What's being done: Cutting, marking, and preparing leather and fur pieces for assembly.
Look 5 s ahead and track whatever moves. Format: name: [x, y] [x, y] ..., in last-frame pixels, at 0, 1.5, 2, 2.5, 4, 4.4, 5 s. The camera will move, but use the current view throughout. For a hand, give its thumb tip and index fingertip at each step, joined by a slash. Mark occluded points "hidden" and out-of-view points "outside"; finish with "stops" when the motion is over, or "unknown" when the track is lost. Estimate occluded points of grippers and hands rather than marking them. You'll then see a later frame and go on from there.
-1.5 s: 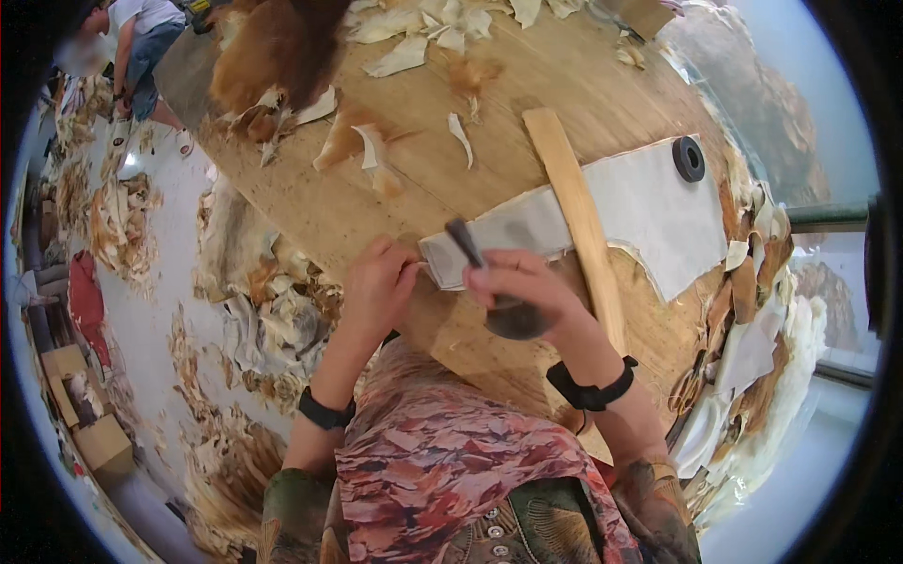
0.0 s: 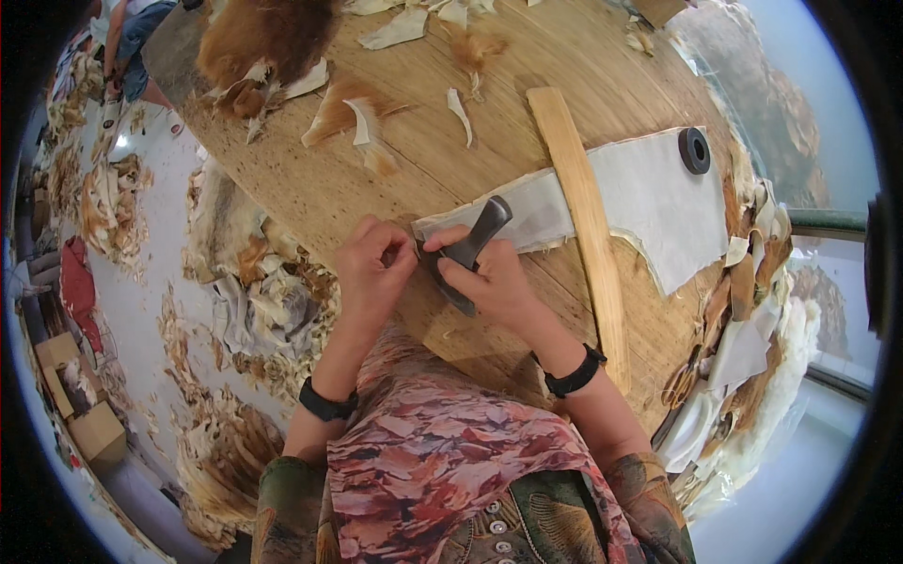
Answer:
wide-bladed metal knife: [467, 257] [609, 305] [676, 371] [647, 331] [666, 350] stops
long wooden ruler: [590, 226] [618, 278] [697, 346] stops
white pattern template: [638, 202] [638, 202] [638, 202] [610, 190] [511, 155] [493, 123] [781, 256]
left hand: [408, 248]/[404, 244] [416, 266]/[432, 251] [435, 228]/[433, 198] [379, 179]/[381, 160] [432, 220]/[456, 138] [431, 209]/[455, 144] [360, 149]/[367, 101]
right hand: [445, 265]/[435, 250] [595, 310]/[618, 302] [674, 365]/[684, 374] [643, 326]/[654, 331] [622, 200]/[624, 206] [523, 195]/[523, 182] [779, 306]/[773, 288]

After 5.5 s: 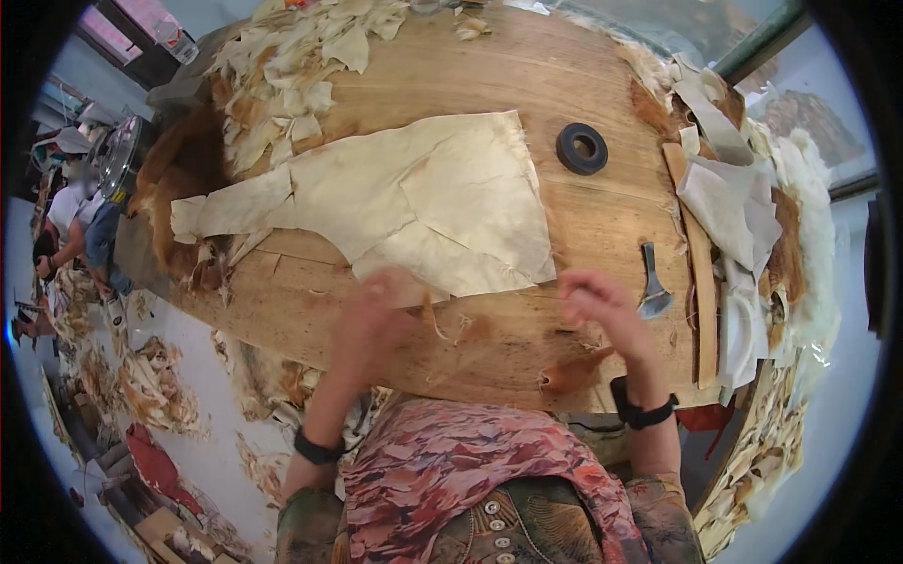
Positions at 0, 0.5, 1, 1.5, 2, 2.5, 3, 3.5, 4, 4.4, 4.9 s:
black ring weight: [581, 148] [581, 148] [581, 148] [581, 148] [581, 148] [581, 148] [581, 148] [581, 148] [581, 148] [580, 146] [627, 140]
shaped patchwork fur panel: [416, 204] [416, 204] [415, 208] [439, 218] [425, 203] [651, 115] [709, 157] stops
large brown fur pelt: [176, 176] [176, 176] [176, 176] [176, 176] [176, 176] [176, 176] [176, 176] [178, 192] [301, 186] [433, 211] [433, 208]
left hand: [393, 311]/[391, 284] [243, 275]/[236, 260] [208, 209]/[204, 192] [313, 204]/[311, 174] [332, 191]/[325, 184] [496, 60]/[479, 22] [266, 221]/[245, 198] [182, 233]/[163, 242] [265, 242]/[257, 216] [418, 335]/[415, 323] [496, 357]/[510, 316]
right hand: [583, 290]/[573, 275] [589, 397]/[585, 389] [557, 358]/[554, 349] [561, 237]/[567, 222] [497, 195]/[525, 183] [744, 160]/[733, 157] [642, 259]/[640, 248] [559, 317]/[559, 314] [547, 305]/[546, 297] [580, 180]/[582, 160] [600, 154]/[613, 140]

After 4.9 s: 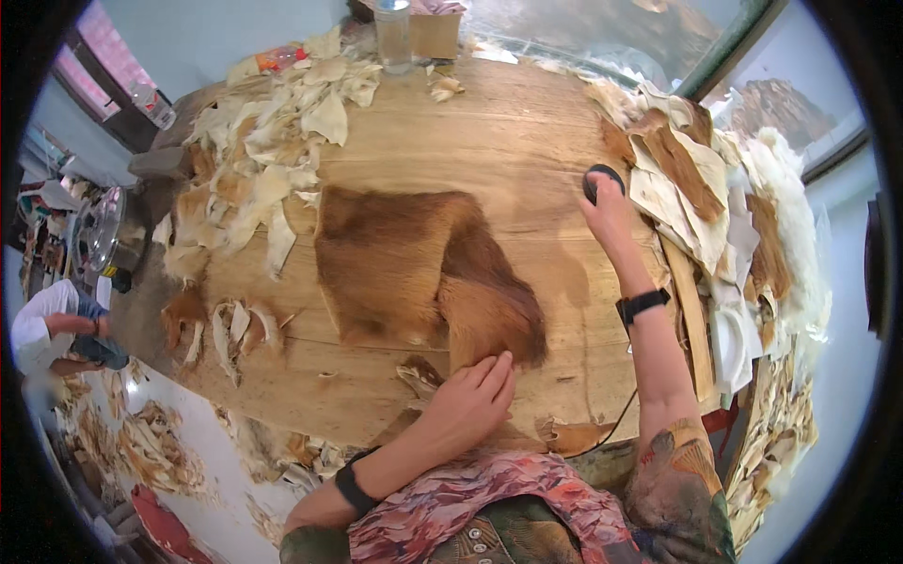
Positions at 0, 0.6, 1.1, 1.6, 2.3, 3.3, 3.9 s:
large brown fur pelt: [427, 279] [425, 274] [545, 284] [460, 311] [446, 319] [471, 333] [469, 310]
small brown fur scrap: hidden hidden hidden [423, 179] [416, 183] [363, 169] [363, 169]
left hand: [503, 411]/[512, 374] [496, 380]/[495, 373] [408, 424]/[400, 426] [273, 326]/[264, 304] [359, 424]/[351, 397] [323, 450]/[322, 428] [398, 334]/[402, 283]
right hand: [578, 200]/[590, 184] [441, 196]/[452, 196] [657, 171]/[637, 125] [569, 258]/[569, 230] [425, 197]/[443, 199] [569, 372]/[577, 340] [542, 367]/[555, 331]

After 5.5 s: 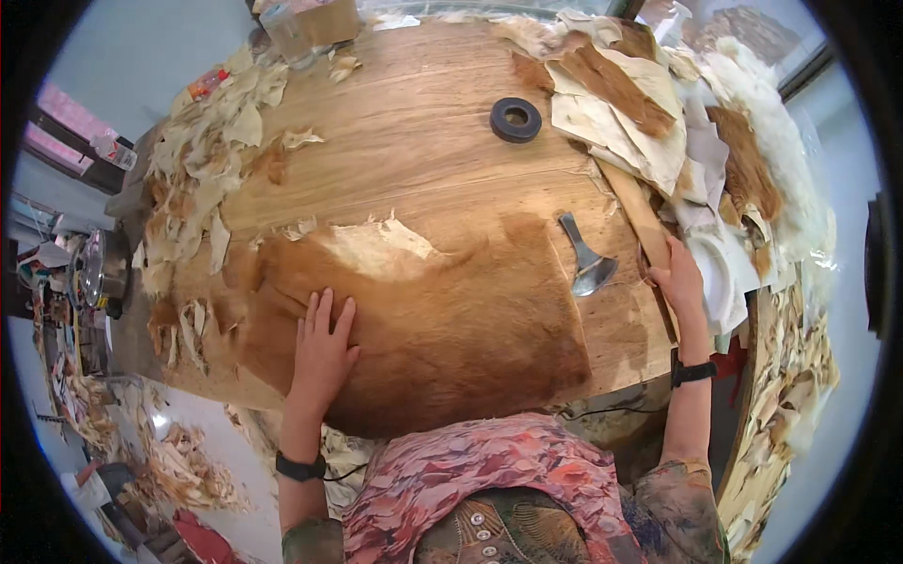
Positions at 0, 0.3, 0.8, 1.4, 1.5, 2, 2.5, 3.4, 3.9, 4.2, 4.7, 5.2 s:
long wooden ruler: [642, 223] [625, 234] [608, 246] stops
large copper-handled scissors: hidden [643, 230] [643, 230] [665, 242] [667, 239] [663, 172] [458, 347] [442, 349] [446, 351] [441, 354] [433, 330] [440, 312]
left hand: [353, 347]/[350, 302] [343, 357]/[338, 307] [349, 350]/[341, 302] [387, 325]/[384, 276] [408, 312]/[407, 262] [442, 345]/[448, 305] [424, 348]/[434, 320] [405, 344]/[418, 331] [406, 277]/[415, 262] [424, 255]/[430, 242] [433, 248]/[426, 248] [432, 251]/[426, 257]
right hand: [659, 266]/[671, 242] [622, 276]/[642, 261] [647, 256]/[657, 231] [661, 269]/[673, 239] [658, 271]/[674, 241] [673, 192]/[657, 152] [485, 337]/[445, 348] [458, 345]/[432, 342] [458, 351]/[436, 344] [456, 354]/[430, 349] [443, 330]/[423, 326] [449, 312]/[426, 313]

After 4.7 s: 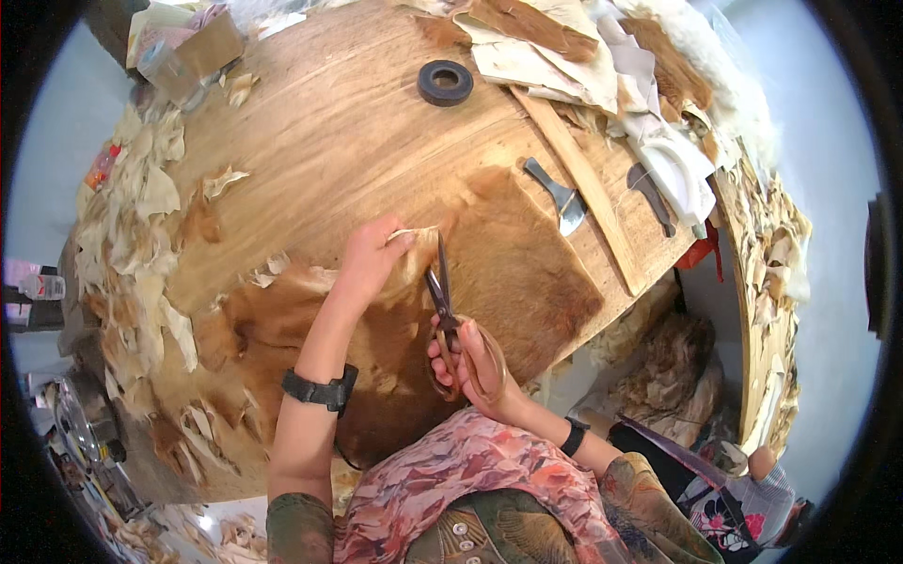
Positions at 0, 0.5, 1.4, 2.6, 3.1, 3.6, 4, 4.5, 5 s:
large brown fur pelt: [405, 317] [402, 318] [399, 321] [408, 333] [402, 334] [393, 337] [391, 337] [378, 333] [367, 337]
large copper-handled scissors: [449, 324] [450, 304] [462, 274] [477, 268] [445, 283] [449, 286] [450, 286] [406, 285] [384, 285]
left hand: [409, 240]/[401, 243] [408, 244]/[405, 253] [405, 250]/[397, 253] [403, 227]/[400, 220] [405, 220]/[400, 213] [315, 244]/[306, 223] [312, 279]/[301, 270] [294, 246]/[287, 246] [277, 277]/[274, 269]
right hand: [461, 321]/[434, 324] [462, 300]/[433, 310] [488, 262]/[448, 275] [493, 300]/[482, 263] [456, 317]/[450, 276] [454, 313]/[457, 287] [458, 311]/[459, 287] [417, 316]/[413, 280] [392, 323]/[391, 284]

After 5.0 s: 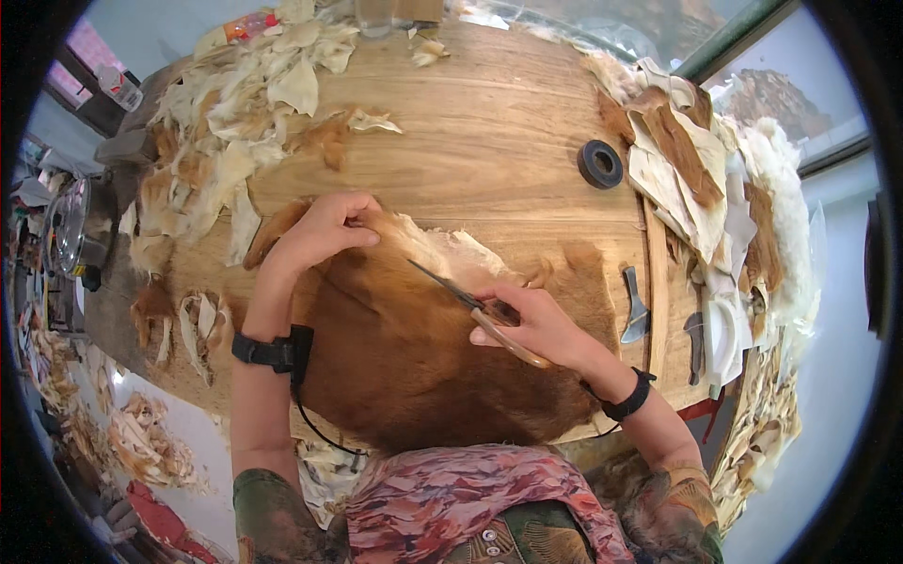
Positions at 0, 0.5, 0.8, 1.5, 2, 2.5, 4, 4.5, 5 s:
large copper-handled scissors: [478, 306] [461, 296] [447, 279] [440, 270] [419, 266] [409, 259] [490, 315] [420, 237] [443, 294]
ragged pale hide strip: hidden hidden hidden hidden hidden hidden [413, 210] [411, 193] [368, 116]
left hand: [378, 239]/[378, 230] [371, 236]/[371, 215] [366, 238]/[367, 206] [349, 233]/[342, 194] [352, 238]/[340, 196] [348, 234]/[336, 195] [388, 173]/[379, 168] [404, 173]/[386, 159] [319, 100]/[317, 95]
right hand: [471, 342]/[479, 307] [457, 333]/[462, 292] [438, 315]/[450, 286] [437, 295]/[443, 280] [410, 292]/[425, 280] [399, 280]/[406, 265] [483, 365]/[490, 307] [402, 282]/[435, 225] [449, 323]/[455, 283]

